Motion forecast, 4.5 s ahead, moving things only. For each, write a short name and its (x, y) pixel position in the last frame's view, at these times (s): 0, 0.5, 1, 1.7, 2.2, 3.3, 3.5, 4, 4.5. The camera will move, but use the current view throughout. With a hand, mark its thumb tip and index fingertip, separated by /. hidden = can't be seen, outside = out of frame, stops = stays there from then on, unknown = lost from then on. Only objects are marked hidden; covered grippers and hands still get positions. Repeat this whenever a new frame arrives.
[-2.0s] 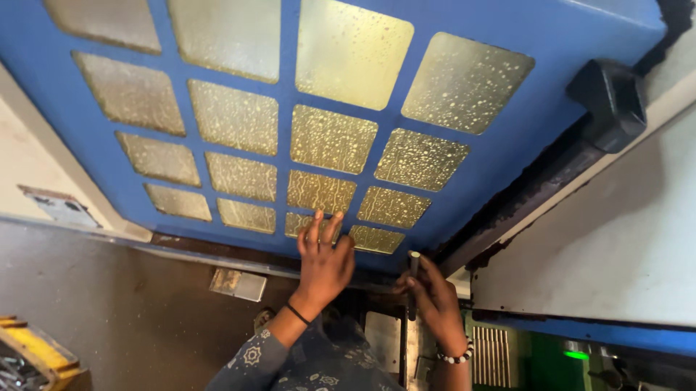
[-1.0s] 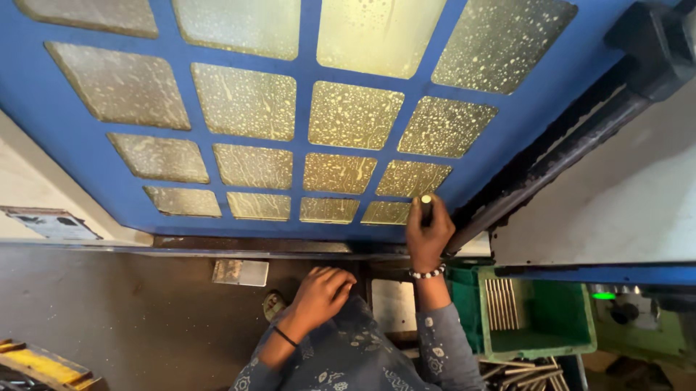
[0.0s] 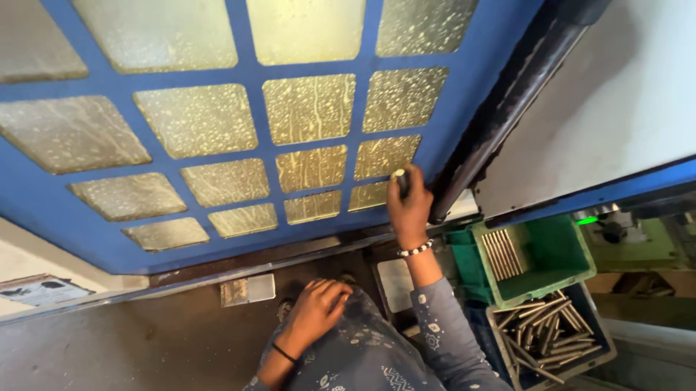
short steel rod: (402, 182) (399, 185) (400, 186) (402, 193) (477, 202) (430, 269) (422, 272) (401, 246) (392, 244)
left hand: (347, 297)/(346, 293) (360, 281)/(360, 276) (356, 265)/(352, 262) (341, 207)/(342, 190) (339, 203)/(338, 189) (442, 226)/(435, 190) (450, 212)/(444, 195) (447, 213)/(442, 199) (445, 216)/(441, 205)
right hand: (393, 175)/(403, 167) (389, 178)/(399, 170) (388, 178)/(395, 171) (388, 187)/(394, 175) (458, 196)/(448, 192) (423, 272)/(421, 268) (414, 273)/(414, 269) (397, 245)/(392, 258) (391, 230)/(389, 249)

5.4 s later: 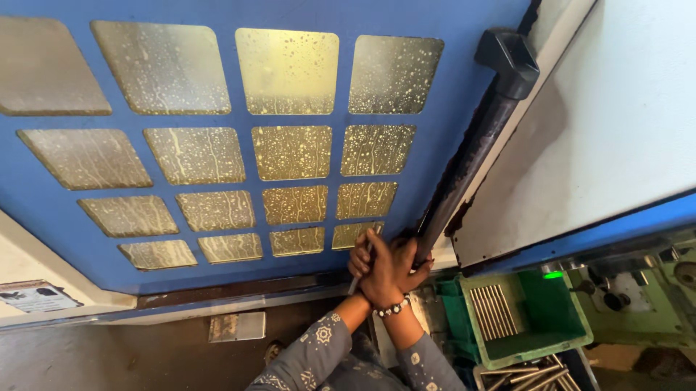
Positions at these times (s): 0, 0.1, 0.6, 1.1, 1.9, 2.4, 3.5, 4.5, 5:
short steel rod: (362, 264) (362, 265) (367, 267) (364, 266) (359, 253) (341, 266) (304, 271) (334, 275) (335, 278)
left hand: (429, 264)/(417, 245) (429, 264)/(415, 247) (427, 261)/(406, 242) (426, 271)/(408, 246) (435, 267)/(421, 250) (435, 271)/(427, 254) (430, 268)/(423, 257) (430, 264)/(419, 254) (426, 259)/(415, 251)
right hand: (371, 231)/(362, 240) (369, 236)/(361, 245) (391, 233)/(366, 239) (376, 252)/(364, 246) (380, 235)/(361, 211) (349, 295)/(341, 252) (339, 244)/(326, 250) (357, 249)/(342, 256) (356, 248)/(343, 257)

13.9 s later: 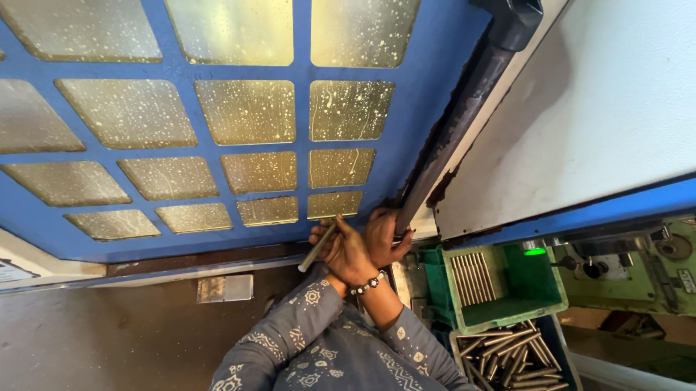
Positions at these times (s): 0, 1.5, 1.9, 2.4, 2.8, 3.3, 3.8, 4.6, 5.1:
short steel rod: (319, 247) (318, 246) (318, 247) (319, 247) (321, 245) (323, 244) (323, 244) (301, 252) (279, 258)
blue sliding machine door with window grid: (208, 150) (208, 150) (208, 150) (208, 150) (208, 150) (208, 150) (208, 150) (169, 153) (131, 153)
left hand: (411, 232)/(404, 216) (412, 233)/(405, 216) (411, 233)/(405, 216) (411, 234)/(404, 217) (413, 234)/(405, 214) (415, 232)/(407, 213) (415, 232)/(407, 214) (387, 233)/(376, 217) (366, 236)/(354, 220)
right hand: (341, 215)/(324, 223) (342, 216)/(324, 224) (342, 215)/(324, 224) (342, 216)/(325, 224) (342, 216)/(327, 224) (344, 215)/(329, 222) (345, 216)/(329, 223) (324, 222)/(312, 229) (304, 228)/(288, 234)

